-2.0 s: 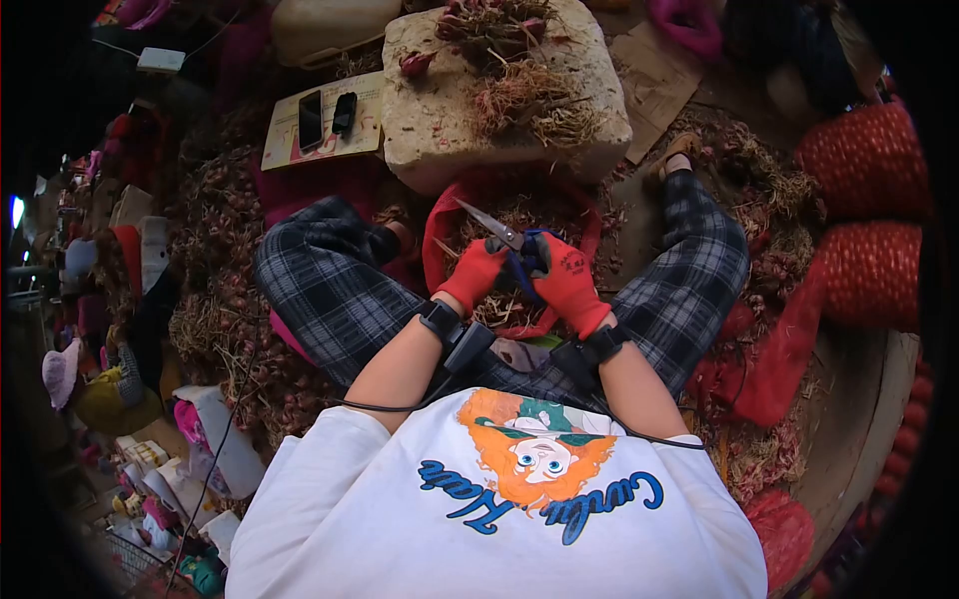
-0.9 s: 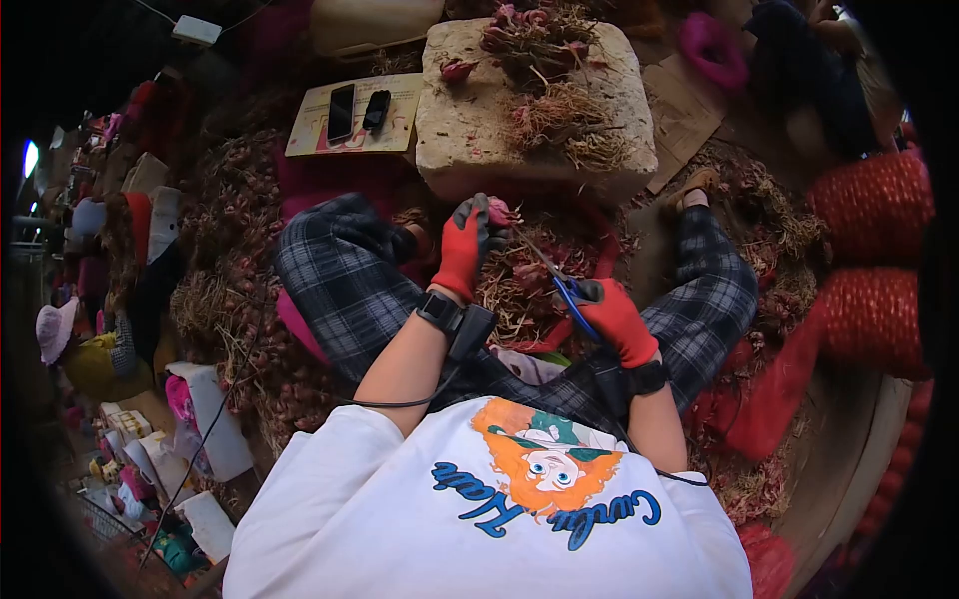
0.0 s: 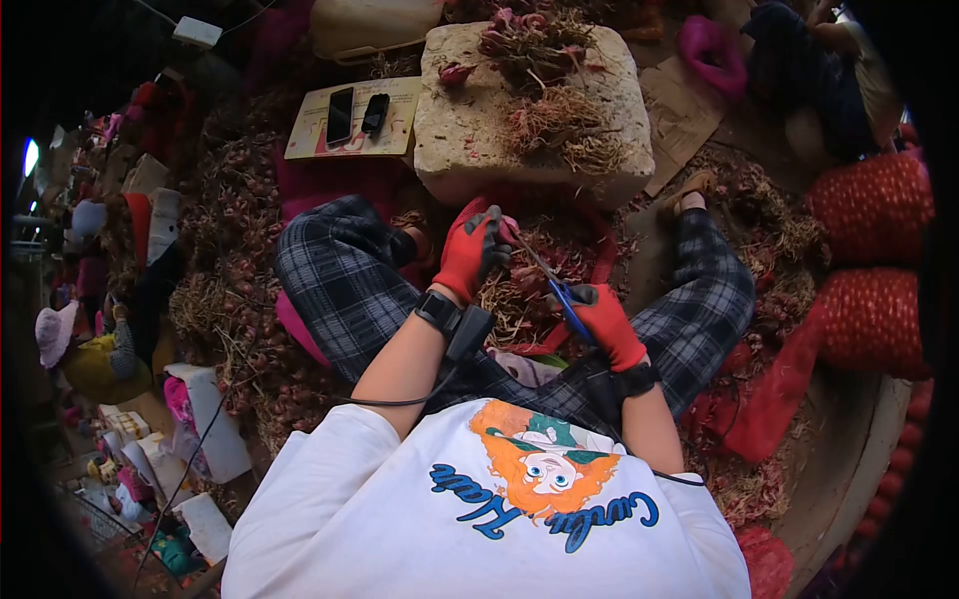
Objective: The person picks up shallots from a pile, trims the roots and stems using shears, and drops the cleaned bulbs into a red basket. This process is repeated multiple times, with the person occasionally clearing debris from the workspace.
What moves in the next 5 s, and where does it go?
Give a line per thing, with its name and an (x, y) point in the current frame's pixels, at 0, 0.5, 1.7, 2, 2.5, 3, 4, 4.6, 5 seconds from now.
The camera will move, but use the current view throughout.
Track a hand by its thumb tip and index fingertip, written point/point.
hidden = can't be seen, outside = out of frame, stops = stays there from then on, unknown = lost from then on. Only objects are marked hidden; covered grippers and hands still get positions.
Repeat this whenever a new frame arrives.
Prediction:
blue-handled shears: (554, 282) (557, 230) (509, 280) (508, 246) (564, 213) (569, 271) (567, 223) (577, 204) (561, 253)
pink shallot bulb: (508, 228) (530, 255) hidden hidden (534, 267) (502, 239) (527, 261) (516, 258) (499, 253)
left hand: (493, 208)/(507, 228) (521, 236)/(528, 244) (507, 287)/(520, 288) (494, 285)/(507, 286) (530, 275)/(535, 270) (488, 230)/(504, 235) (514, 247)/(531, 257) (504, 241)/(535, 253) (488, 229)/(513, 258)
right hand: (562, 304)/(557, 301) (552, 268)/(558, 246) (521, 312)/(519, 281) (510, 285)/(508, 257) (564, 239)/(568, 220) (567, 300)/(582, 282) (549, 257)/(547, 242) (557, 244)/(548, 234) (559, 287)/(566, 259)

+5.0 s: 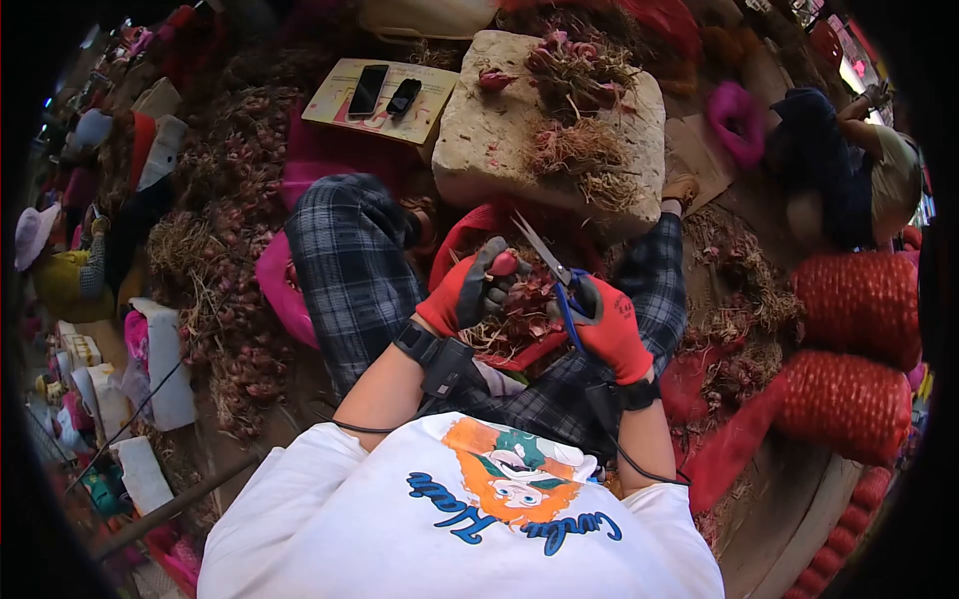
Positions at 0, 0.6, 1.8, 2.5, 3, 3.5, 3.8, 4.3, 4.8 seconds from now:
blue-handled shears: (563, 277) (575, 315) (586, 301) (672, 275) (695, 203) (683, 192) (654, 198) (573, 164) (567, 143)
red shallot with dry stem: (494, 79) (494, 79) (494, 79) (494, 79) (494, 79) (494, 79) (494, 79) (504, 96) (507, 115)
left hand: (499, 238)/(515, 271) (504, 253)/(522, 288) (233, 251)/(232, 232) (462, 117)/(461, 99) (321, 24)/(327, 4) (509, 85)/(464, 39) (509, 103)/(479, 72) (513, 110)/(493, 83) (515, 132)/(500, 97)
right hand: (555, 308)/(567, 284) (578, 336)/(586, 317) (571, 316)/(562, 320) (664, 313)/(652, 304) (688, 210)/(669, 204) (678, 215)/(689, 206) (651, 220)/(648, 212) (575, 179)/(566, 182) (570, 151)/(560, 180)

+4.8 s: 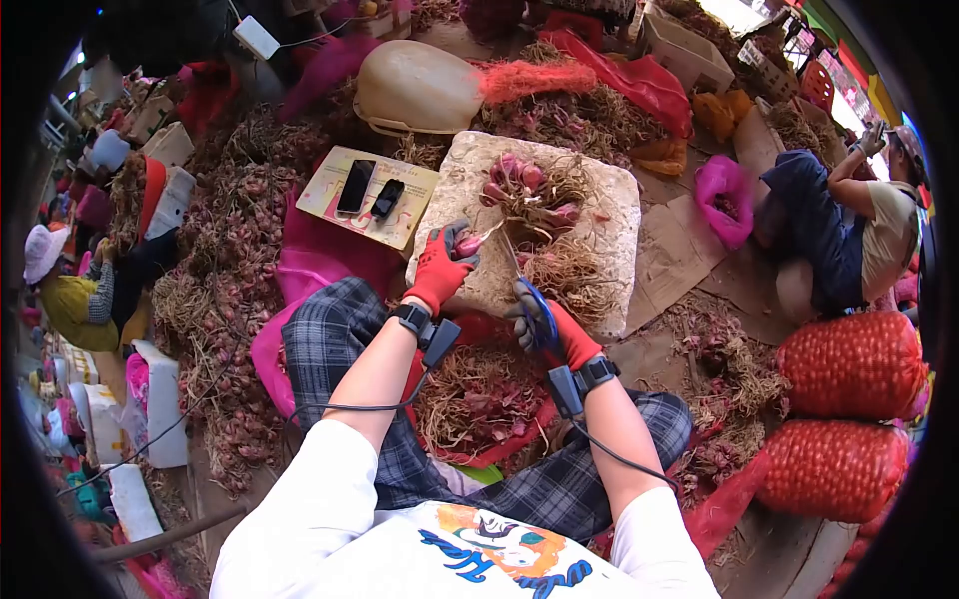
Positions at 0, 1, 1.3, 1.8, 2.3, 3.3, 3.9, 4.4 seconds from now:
blue-handled shears: (520, 279) (551, 346) (555, 363) (528, 362) (510, 366) (504, 362) (523, 362) (530, 372)
red shallot with dry stem: (469, 244) (496, 391) (502, 407) (482, 393) (486, 377) (476, 393) (483, 391) (469, 370)
left hand: (476, 260)/(464, 224) (491, 400)/(497, 375) (491, 404)/(505, 393) (474, 393)/(492, 388) (489, 401)/(495, 395) (468, 384)/(483, 386) (463, 378)/(480, 389) (455, 379)/(459, 358)
right hand: (521, 289)/(513, 313) (526, 384)/(516, 365) (526, 398)/(521, 379) (505, 403)/(502, 384) (496, 393)/(499, 375) (498, 390)/(507, 373) (512, 388)/(508, 376) (516, 400)/(518, 384)

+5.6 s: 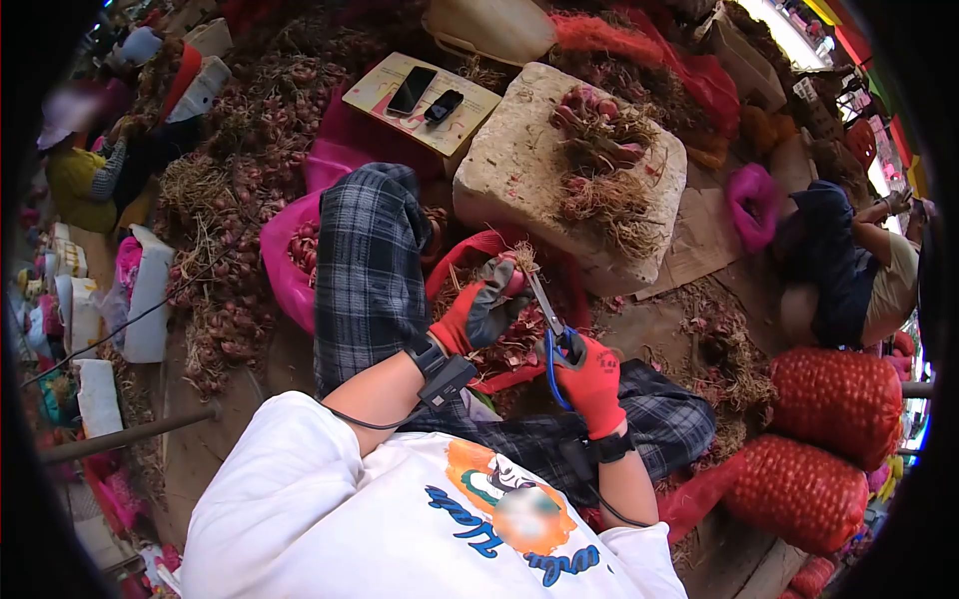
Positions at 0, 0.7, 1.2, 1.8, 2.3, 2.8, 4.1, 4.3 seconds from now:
blue-handled shears: (556, 328) (550, 326) (542, 333) (541, 334) (555, 339) (552, 345) (563, 285) (581, 278)
red shallot with dry stem: (514, 277) (521, 294) (516, 301) (517, 308) (515, 293) (516, 297) (531, 302) (533, 303)
left hand: (497, 265)/(508, 266) (511, 281)/(525, 285) (507, 284)/(517, 295) (512, 290)/(521, 299) (500, 267)/(512, 274) (502, 273)/(514, 280) (528, 332)/(534, 288) (531, 299)/(536, 289)
right hand: (547, 352)/(562, 346) (544, 352)/(561, 342) (533, 358)/(547, 349) (534, 357)/(545, 350) (546, 369)/(568, 358) (546, 374)/(560, 365) (547, 312)/(536, 309) (557, 305)/(547, 301)

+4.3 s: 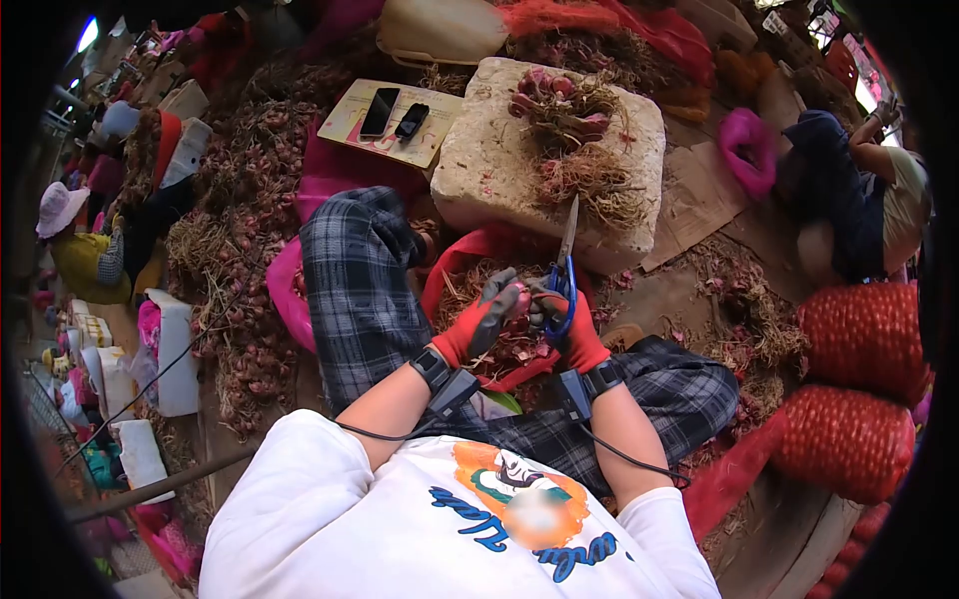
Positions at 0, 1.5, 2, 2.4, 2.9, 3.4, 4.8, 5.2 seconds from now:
blue-handled shears: (563, 261) (545, 326) (540, 323) (547, 328) (545, 328) (543, 327) (569, 281) (545, 318)
red shallot with dry stem: (520, 295) (496, 285) (498, 281) (496, 274) (499, 277) (501, 276) (526, 304) (496, 266)
left hand: (514, 291)/(522, 280) (481, 267)/(493, 262) (482, 263)/(491, 253) (501, 274)/(501, 252) (505, 285)/(501, 253) (509, 290)/(505, 256) (534, 326)/(535, 285) (509, 290)/(498, 245)
right hand: (543, 293)/(535, 290) (540, 353)/(559, 344) (533, 349)/(546, 338) (543, 354)/(558, 349) (544, 355)/(560, 349) (544, 354)/(554, 352) (554, 314)/(558, 306) (541, 345)/(553, 336)

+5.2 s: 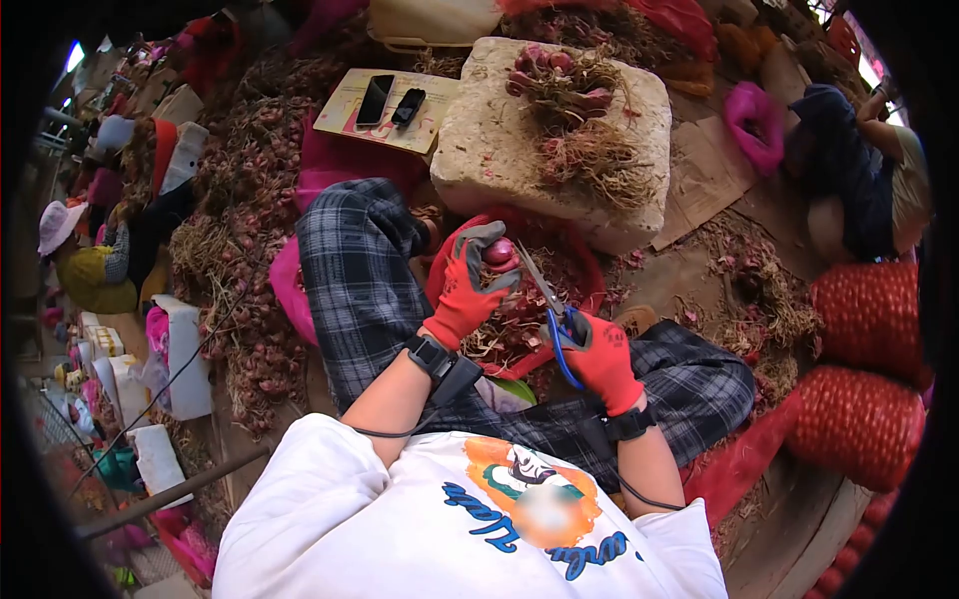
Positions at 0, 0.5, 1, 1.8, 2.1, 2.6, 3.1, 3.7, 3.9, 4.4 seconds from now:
blue-handled shears: (553, 305) (557, 310) (560, 301) (563, 264) (591, 266) (547, 290) (535, 307) (539, 320) (546, 315) (557, 304)
red shallot with dry stem: (499, 253) (501, 255) (500, 267) (524, 298) (537, 292) (526, 325) (510, 293) (492, 259) (491, 261) (512, 273)
left hand: (514, 277)/(500, 231) (517, 274)/(504, 232) (487, 242)/(511, 258) (510, 275)/(531, 281) (526, 285)/(541, 280) (537, 315)/(539, 305) (519, 289)/(531, 300) (472, 244)/(498, 253) (475, 243)/(488, 266) (490, 255)/(518, 265)
right hand: (549, 335)/(562, 324) (551, 336)/(559, 326) (553, 335)/(562, 327) (539, 306)/(535, 287) (560, 302)/(554, 286) (530, 324)/(533, 302) (535, 321)/(543, 302) (539, 341)/(548, 327) (546, 338)/(554, 327) (557, 328)/(566, 322)

